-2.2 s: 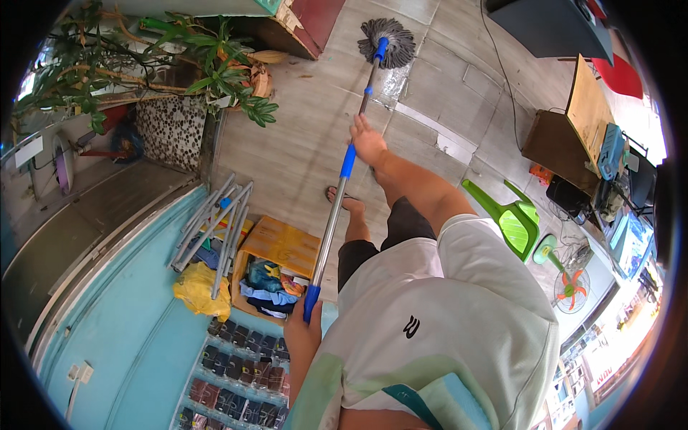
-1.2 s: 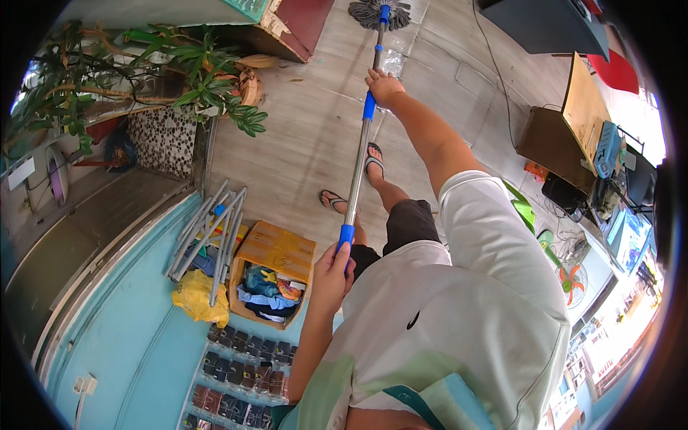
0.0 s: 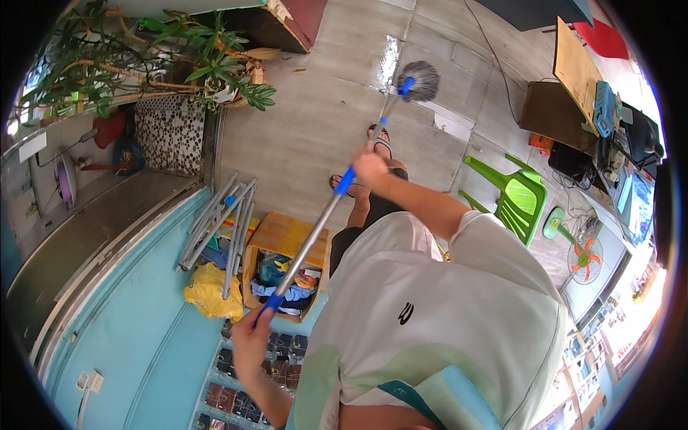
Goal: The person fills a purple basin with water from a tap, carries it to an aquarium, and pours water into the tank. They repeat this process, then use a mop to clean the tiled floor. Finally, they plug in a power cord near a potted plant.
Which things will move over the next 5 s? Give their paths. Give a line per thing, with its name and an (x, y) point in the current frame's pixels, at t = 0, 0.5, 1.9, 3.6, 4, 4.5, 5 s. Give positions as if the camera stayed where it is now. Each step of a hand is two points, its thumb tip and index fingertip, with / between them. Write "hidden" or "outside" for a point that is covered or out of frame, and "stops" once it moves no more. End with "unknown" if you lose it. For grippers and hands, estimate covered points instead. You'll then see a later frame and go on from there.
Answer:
mop with blue and silver handle: (345, 183) (320, 207) (258, 293) (230, 283) (307, 287) (349, 247) (346, 178)
left hand: (271, 312)/(270, 308) (301, 345)/(301, 347) (223, 390)/(235, 402) (199, 393)/(209, 402) (212, 370)/(214, 381) (252, 325)/(251, 325) (287, 285)/(287, 285)
right hand: (360, 172)/(358, 167) (329, 191)/(328, 188) (271, 275)/(272, 272) (233, 259)/(232, 255) (313, 270)/(313, 264) (356, 221)/(362, 220) (354, 152)/(357, 144)

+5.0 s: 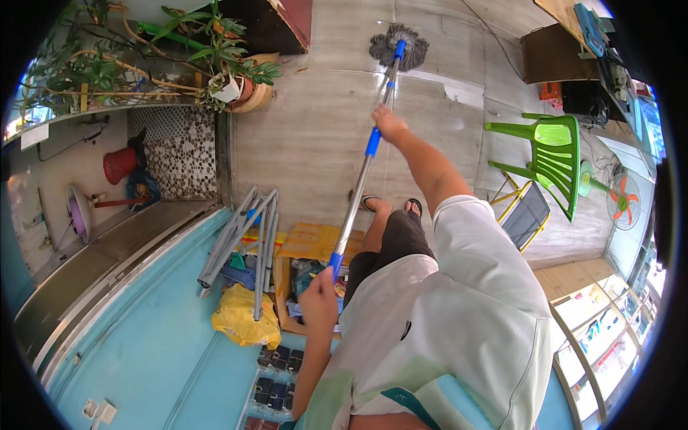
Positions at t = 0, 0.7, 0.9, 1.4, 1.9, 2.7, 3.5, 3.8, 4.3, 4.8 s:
mop with blue and silver handle: (373, 143) (389, 156) (393, 107) (332, 127) (363, 2) (285, 189) (215, 288) (265, 292) (207, 271) (157, 194)
left hand: (325, 271)/(325, 275) (316, 269)/(309, 272) (314, 215)/(306, 222) (277, 291)/(276, 295) (343, 50)/(332, 62) (240, 230)/(247, 229) unknown
right hand: (374, 128)/(375, 120) (392, 147)/(397, 140) (398, 108)/(401, 105) (338, 121)/(338, 118) (371, 15)/(366, 13) (304, 181)/(301, 168) (245, 161)/(254, 165) (221, 205)/(222, 201) (153, 220)/(156, 217) (109, 170)/(109, 168)

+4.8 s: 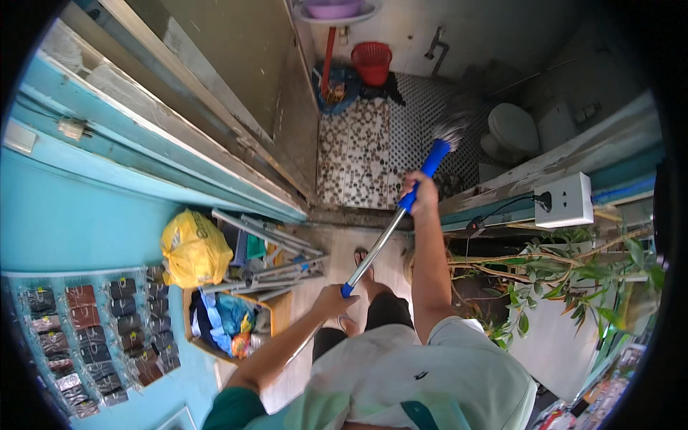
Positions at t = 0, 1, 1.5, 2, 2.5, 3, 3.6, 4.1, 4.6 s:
mop with blue and silver handle: (365, 264) (394, 257) (401, 236) (441, 132) (451, 54) (492, 31) (543, 39) (553, 69) (548, 96)
left hand: (351, 298)/(347, 297) (376, 279)/(370, 280) (388, 252)/(379, 252) (427, 161)/(415, 161) (438, 86)/(429, 80) (475, 57)/(471, 52) (466, 53)/(461, 50) (434, 53)/(427, 52) (424, 68)/(414, 69)
right hand: (410, 169)/(413, 171) (437, 171)/(441, 180) (449, 151)/(448, 155) (481, 47)/(484, 53) (482, 5)/(489, 10) (506, 6)/(515, 4) (552, 32)/(562, 33) (554, 63)/(562, 65) (543, 96)/(548, 99)

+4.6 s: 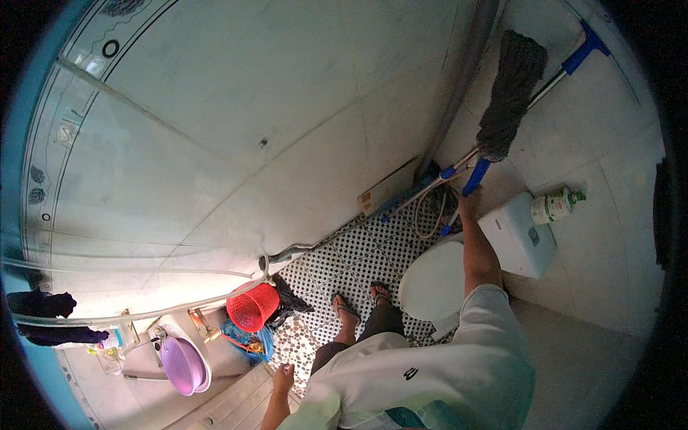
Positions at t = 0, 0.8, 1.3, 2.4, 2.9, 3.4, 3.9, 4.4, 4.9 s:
gray metal door: (231, 408) (231, 408) (231, 408) (231, 408) (231, 408) outside hidden outside outside
left hand: (294, 366)/(287, 366) (315, 387)/(315, 390) (359, 400)/(363, 398) outside outside outside outside outside outside
right hand: (466, 189)/(477, 183) (438, 189)/(444, 182) (334, 338)/(343, 329) (209, 421)/(203, 415) outside outside outside outside outside

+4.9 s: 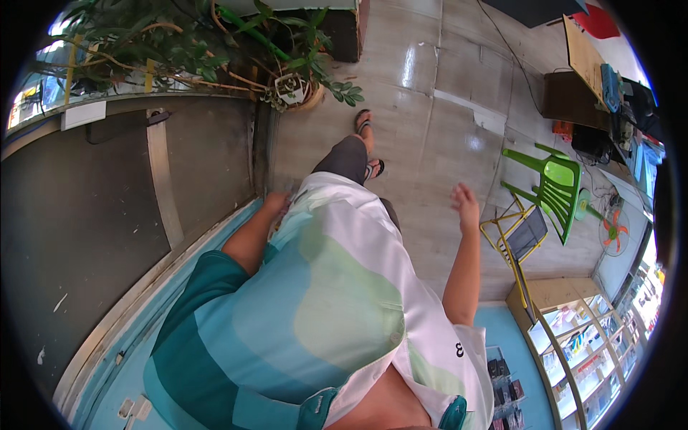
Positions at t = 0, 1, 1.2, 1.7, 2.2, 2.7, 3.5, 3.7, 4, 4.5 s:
gray metal door: (107, 220) (128, 228) stops
black power cord with plug: hidden hidden hidden hidden (266, 95) (259, 120) (219, 140) (203, 141) (138, 143) (88, 133)
left hand: (288, 196)/(288, 200) (270, 138)/(274, 142) (267, 117)/(268, 121) (272, 102)/(264, 100) (274, 95)/(272, 92) (255, 117)/(259, 121) (189, 138)/(191, 139) (199, 157)/(181, 139) (141, 150)/(128, 146) (86, 137)/(82, 136)
right hand: (457, 191)/(458, 185) (439, 129)/(440, 136) (429, 121)/(431, 125) (439, 125)/(438, 127) (406, 143)/(412, 142) (324, 125)/(332, 125) (220, 146)/(213, 137) (203, 147)/(201, 141) (192, 129)/(201, 114) (233, 125)/(242, 114)

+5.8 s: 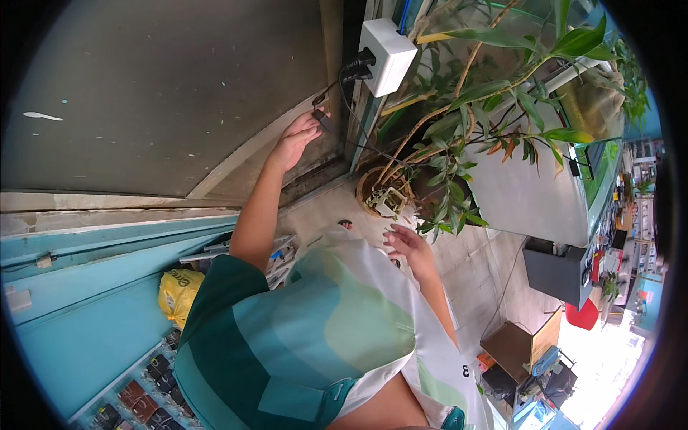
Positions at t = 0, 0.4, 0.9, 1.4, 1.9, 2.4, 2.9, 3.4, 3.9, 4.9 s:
black cord with inline switch: (324, 120) (318, 138) (315, 142) (317, 142) (319, 140) (318, 136) (337, 119) stops
left hand: (311, 126)/(317, 109) (314, 137)/(321, 125) (309, 137)/(316, 130) (310, 135)/(315, 132) (311, 134)/(316, 129) (313, 133)/(317, 125) (331, 76)/(331, 73) (351, 67)/(353, 74) (333, 61)/(337, 65) (351, 58)/(351, 72)
right hand: (393, 238)/(392, 226) (379, 233)/(381, 219) (364, 240)/(368, 223) (366, 241)/(371, 223) (365, 239)/(371, 222) (372, 240)/(376, 224) (371, 239)/(376, 224) (375, 244)/(377, 229) stops

